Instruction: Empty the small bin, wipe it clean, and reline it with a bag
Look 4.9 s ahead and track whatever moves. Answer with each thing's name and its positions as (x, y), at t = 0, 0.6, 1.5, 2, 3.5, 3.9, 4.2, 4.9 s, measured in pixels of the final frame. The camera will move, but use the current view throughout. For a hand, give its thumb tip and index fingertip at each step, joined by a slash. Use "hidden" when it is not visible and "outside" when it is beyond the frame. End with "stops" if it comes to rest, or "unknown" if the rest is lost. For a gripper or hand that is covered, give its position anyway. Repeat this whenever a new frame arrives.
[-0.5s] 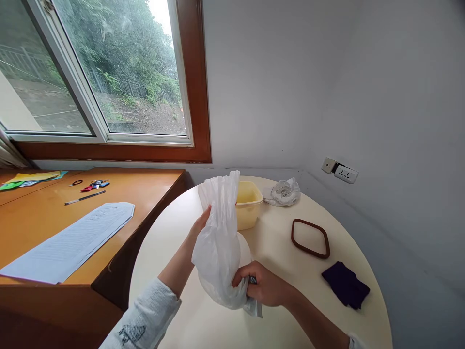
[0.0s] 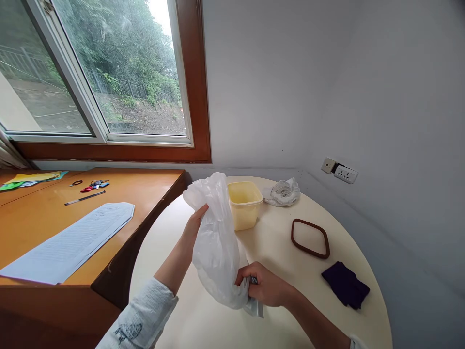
white plastic bag: (217, 247) (223, 246) (232, 245) (232, 246) hidden (172, 258) (177, 259) (177, 259)
left hand: (212, 205)/(217, 202) (206, 208)/(206, 202) (198, 210)/(190, 211) (192, 209)/(185, 214) unknown
right hand: (252, 291)/(235, 291) (257, 285)/(252, 288) (270, 265)/(266, 269) (280, 256)/(268, 241) (191, 292)/(199, 256) (191, 286)/(198, 256) (194, 284)/(200, 255) (219, 267)/(221, 243)

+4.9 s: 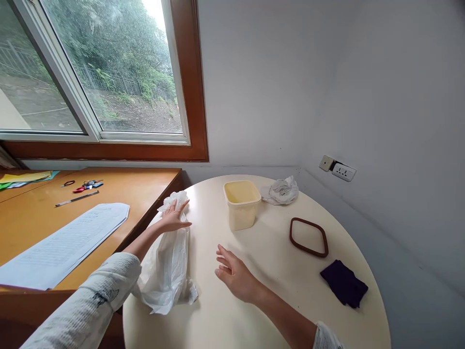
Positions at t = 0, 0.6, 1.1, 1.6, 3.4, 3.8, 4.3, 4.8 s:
small yellow plastic bin: (241, 205) (241, 205) (239, 204) (222, 204) stops
crumpled translucent white bin liner: (283, 192) (283, 192) (280, 190) (277, 193) (252, 248) (251, 244) (244, 247) (250, 252)
left hand: (192, 224)/(188, 201) (230, 216)/(225, 188) (236, 210)/(230, 208) (217, 211)/(209, 209) (253, 232)/(249, 229) (245, 228)/(246, 227) (246, 225)/(244, 225) (254, 237)/(252, 231)
right hand: (216, 270)/(218, 245) (255, 238)/(250, 225) (278, 198)/(289, 179) (286, 189)/(281, 184) (257, 230)/(253, 226) (261, 224)/(257, 222) (253, 240)/(255, 234) (255, 232)/(259, 232)

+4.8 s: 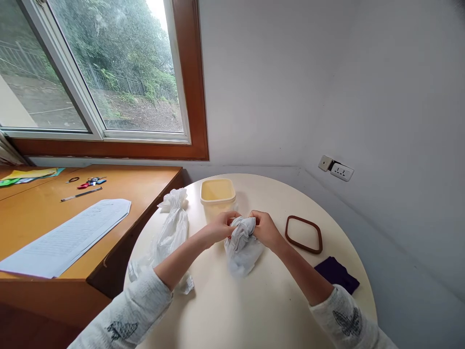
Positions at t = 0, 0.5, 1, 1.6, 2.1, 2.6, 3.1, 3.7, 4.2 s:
crumpled translucent white bin liner: (243, 245) (237, 245) (243, 246) (237, 243) (235, 240) (236, 236) (240, 233) (244, 227) (251, 238)
left hand: (247, 231)/(245, 226) (240, 229)/(235, 226) (241, 230)/(243, 229) (233, 232)/(232, 227) (229, 230)/(229, 220) (234, 228)/(232, 211) (224, 209)/(225, 199) (223, 199)/(233, 181) (241, 219)/(232, 185)
right hand: (248, 227)/(252, 227) (246, 234)/(243, 228) (243, 227)/(248, 227) (240, 233)/(244, 231) (242, 235)/(243, 231) (247, 235)/(246, 233) (256, 217)/(251, 218) (251, 213)/(249, 210) (254, 212)/(248, 208)

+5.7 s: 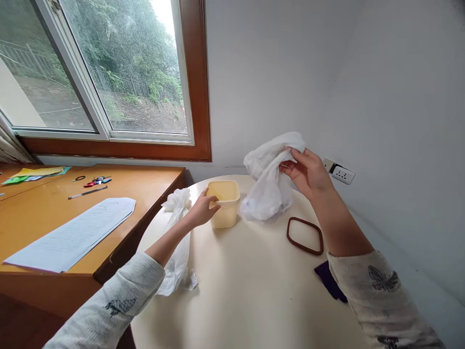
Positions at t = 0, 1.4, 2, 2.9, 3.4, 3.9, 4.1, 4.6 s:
small yellow plastic bin: (224, 204) (239, 225) (239, 225) (239, 225) (240, 228) (237, 229) stops
crumpled translucent white bin liner: (270, 178) (237, 179) (237, 187) (237, 192) (237, 191) (241, 191) (240, 191) (239, 187)
left hand: (223, 206)/(220, 206) (226, 204)/(214, 198) (225, 211)/(224, 202) (238, 213)/(233, 221) (251, 221)/(237, 228) (238, 232)/(223, 230) (236, 235)/(225, 230) (241, 238)/(239, 242)
right hand: (292, 151)/(288, 150) (251, 152)/(250, 154) (246, 173)/(243, 173) (243, 189)/(245, 193) (244, 186)/(245, 189) (254, 172)/(250, 175) (253, 173)/(251, 174) (255, 169)/(251, 169)

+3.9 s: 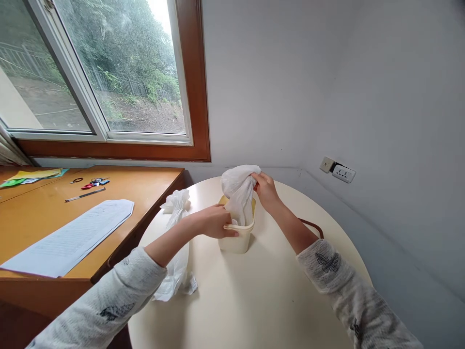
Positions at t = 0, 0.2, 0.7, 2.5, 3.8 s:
small yellow plastic bin: (236, 233) (235, 235) (233, 235) (250, 240) (250, 240)
crumpled translucent white bin liner: (240, 193) (239, 193) (238, 188) (235, 184) (264, 210)
left hand: (238, 235)/(222, 233) (235, 238)/(224, 233) (240, 241)/(239, 246) (235, 183)/(236, 179) (231, 188)/(232, 168)

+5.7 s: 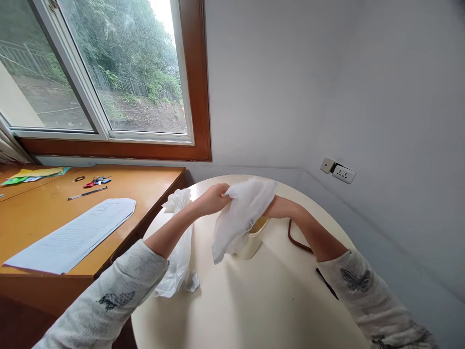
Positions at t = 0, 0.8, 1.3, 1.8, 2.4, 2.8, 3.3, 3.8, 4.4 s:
crumpled translucent white bin liner: (241, 212) (237, 201) (235, 201) (246, 213) (247, 213) (251, 211) (254, 226) (253, 225) (247, 220)
left hand: (232, 199)/(233, 204) (242, 199)/(235, 170) (224, 198)/(231, 179) (206, 201)/(207, 194) (215, 205)/(213, 213) (214, 194)/(215, 199) (233, 221)/(231, 187) (228, 193)/(229, 193) (233, 196)/(230, 197)

